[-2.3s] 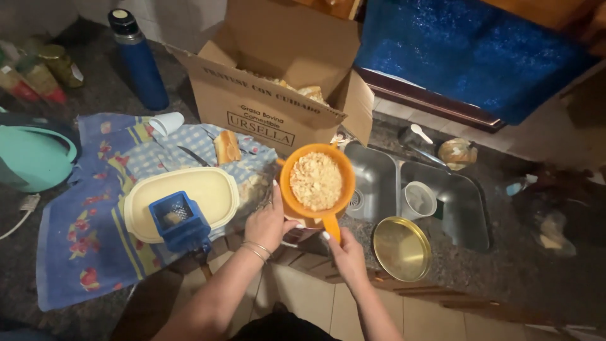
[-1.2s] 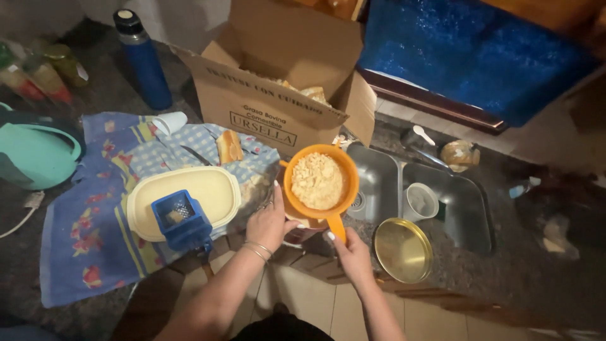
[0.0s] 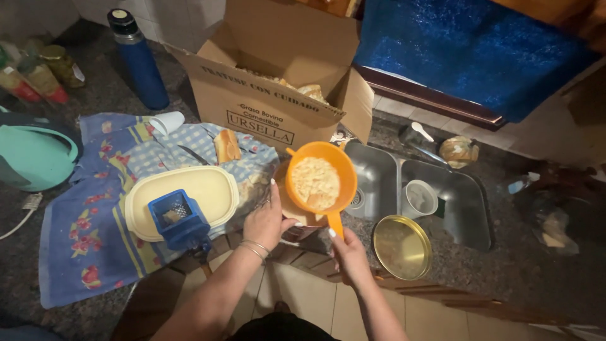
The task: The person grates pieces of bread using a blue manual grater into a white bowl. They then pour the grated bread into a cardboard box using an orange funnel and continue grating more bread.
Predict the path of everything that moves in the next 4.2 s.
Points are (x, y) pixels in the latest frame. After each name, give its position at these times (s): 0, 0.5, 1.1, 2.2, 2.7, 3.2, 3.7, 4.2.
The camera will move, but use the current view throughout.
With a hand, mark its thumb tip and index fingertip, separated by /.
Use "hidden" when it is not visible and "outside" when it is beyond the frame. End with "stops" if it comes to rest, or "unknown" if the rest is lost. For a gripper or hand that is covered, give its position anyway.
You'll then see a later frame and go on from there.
orange plastic strainer: (321, 179) (311, 184) (310, 186) (318, 179) (316, 180) (316, 183) stops

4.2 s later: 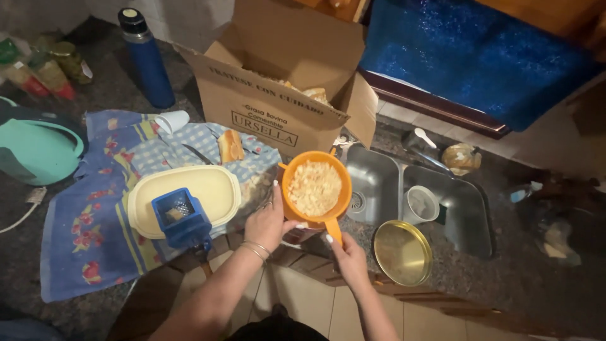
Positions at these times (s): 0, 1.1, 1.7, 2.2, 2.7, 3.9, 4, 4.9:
orange plastic strainer: (316, 188) (320, 184) (318, 186) (317, 184) (317, 185) (320, 186) (320, 188) (393, 99)
left hand: (301, 226)/(276, 184) (302, 226)/(276, 184) (302, 225)/(276, 184) (301, 225)/(276, 183) (302, 225)/(276, 184) (302, 226)/(275, 184) (302, 227)/(275, 184) (256, 288)/(249, 262)
right hand: (328, 238)/(330, 243) (330, 237)/(330, 241) (330, 237)/(328, 240) (330, 236)/(332, 238) (331, 237)/(334, 240) (337, 240)/(337, 238) (337, 241)/(337, 238) (393, 164)/(393, 154)

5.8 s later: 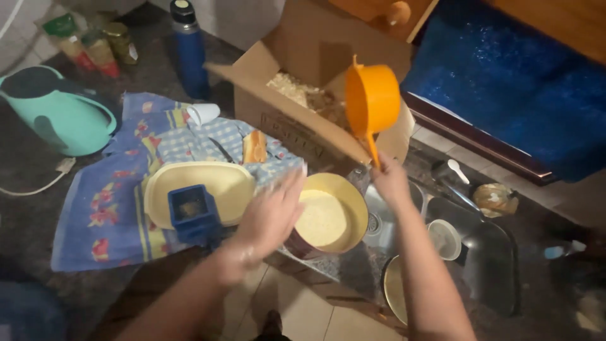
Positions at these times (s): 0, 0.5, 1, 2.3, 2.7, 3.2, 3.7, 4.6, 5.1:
orange plastic strainer: (371, 99) (432, 109) (347, 204) (328, 209) (328, 209) stops
cardboard box: (317, 95) (315, 105) (326, 108) (326, 108) (326, 108) (326, 108) (314, 110) (315, 111) (309, 101)
bread roll: hidden hidden hidden hidden hidden hidden (323, 108) (332, 100) (370, 98)
left hand: (301, 207)/(306, 170) (304, 165)/(312, 150) (274, 163)/(292, 135) (193, 313)/(195, 296) (238, 236)/(241, 222) (237, 177)/(244, 164) (268, 152)/(269, 121) (276, 167)/(285, 136) (271, 175)/(280, 141)
right hand: (372, 169)/(373, 147) (407, 184)/(414, 172) (386, 275)/(380, 257) (352, 259)/(355, 233) (359, 255)/(365, 224) (393, 198)/(393, 177) (335, 158)/(324, 154) (327, 107)/(329, 95) (379, 95)/(389, 93)

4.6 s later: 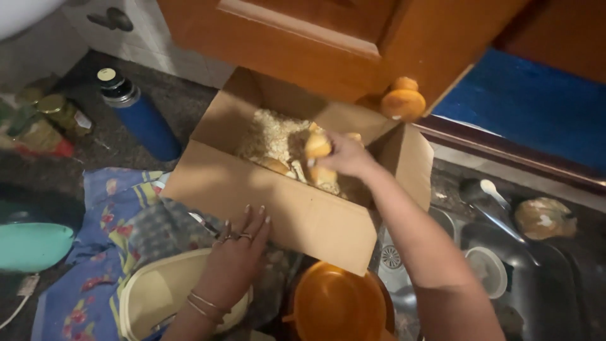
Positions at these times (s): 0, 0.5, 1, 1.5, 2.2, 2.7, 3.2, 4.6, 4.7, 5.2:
bread roll: (320, 154) (370, 161) (300, 236) (209, 281) (161, 294) (176, 290) (182, 286) (190, 279) (186, 281) (196, 276)
kitchen knife: (205, 224) (205, 224) (205, 224) (205, 224) (205, 224) (210, 231) (209, 242) (176, 292) (174, 295) (194, 285)
left hand: (263, 259)/(267, 221) (254, 292)/(256, 252) (209, 327)/(195, 285) (198, 304)/(197, 258) (150, 310)/(162, 276) (159, 298)/(174, 277) (153, 304)/(171, 274) (176, 277)/(183, 274) (170, 278)/(178, 276) (177, 271)/(190, 269)
right hand: (316, 167)/(316, 144) (382, 161)/(394, 146) (328, 245)/(322, 232) (209, 285)/(231, 259) (251, 283)/(252, 272) (221, 242)/(231, 239) (208, 259)/(229, 249) (203, 304)/(202, 296) (198, 308)/(201, 300) (220, 289)/(224, 286)

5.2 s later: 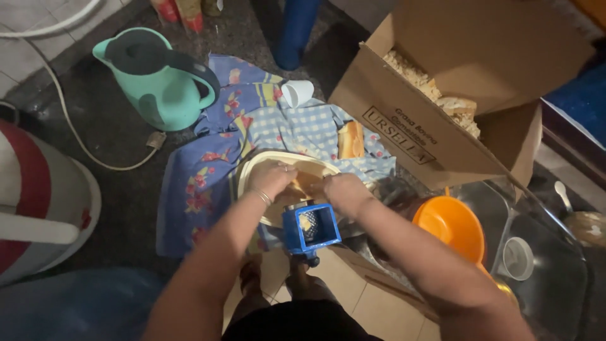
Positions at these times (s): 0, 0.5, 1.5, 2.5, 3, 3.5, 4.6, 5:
cut strip of bread: hidden hidden hidden hidden (301, 202) (287, 183) (322, 229) (320, 235)
kitchen knife: (311, 187) (323, 190) (319, 207) (310, 193) (354, 179) hidden (377, 225) hidden
cream oval plastic bowl: (292, 189) (292, 189) (292, 189) (292, 189) (292, 189) (292, 189) (292, 189) (304, 197)
left hand: (292, 172)/(297, 175) (289, 174)/(296, 180) (290, 179)/(294, 178) (283, 186)/(296, 175) (288, 204)/(294, 202) (281, 198)/(276, 177) (326, 229)/(325, 203) (333, 246)/(320, 207)
right hand: (333, 197)/(335, 196) (340, 199)/(340, 199) (335, 223)/(341, 221) (332, 200)/(336, 204) (356, 199)/(365, 192) (340, 214)/(341, 202) (321, 234)/(319, 235) (333, 219)/(334, 223)

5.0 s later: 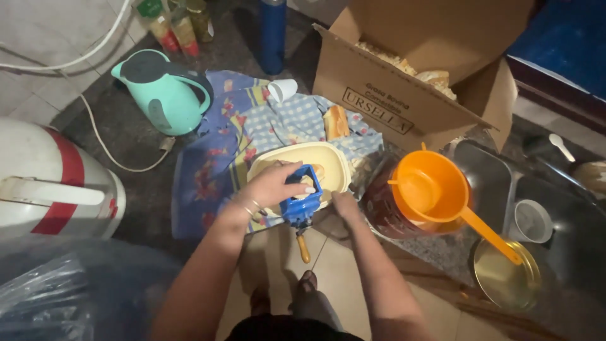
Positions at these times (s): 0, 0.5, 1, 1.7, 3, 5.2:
left hand: (313, 189)/(302, 164) (310, 184)/(306, 162) (303, 183)/(303, 164) (306, 181)/(296, 169) (305, 180)/(301, 161) (295, 188)/(292, 174)
right hand: (330, 192)/(333, 199) (280, 255)/(284, 248) (342, 219)/(348, 214) (341, 226)/(350, 215) (319, 248)/(329, 233) (272, 262)/(273, 261)

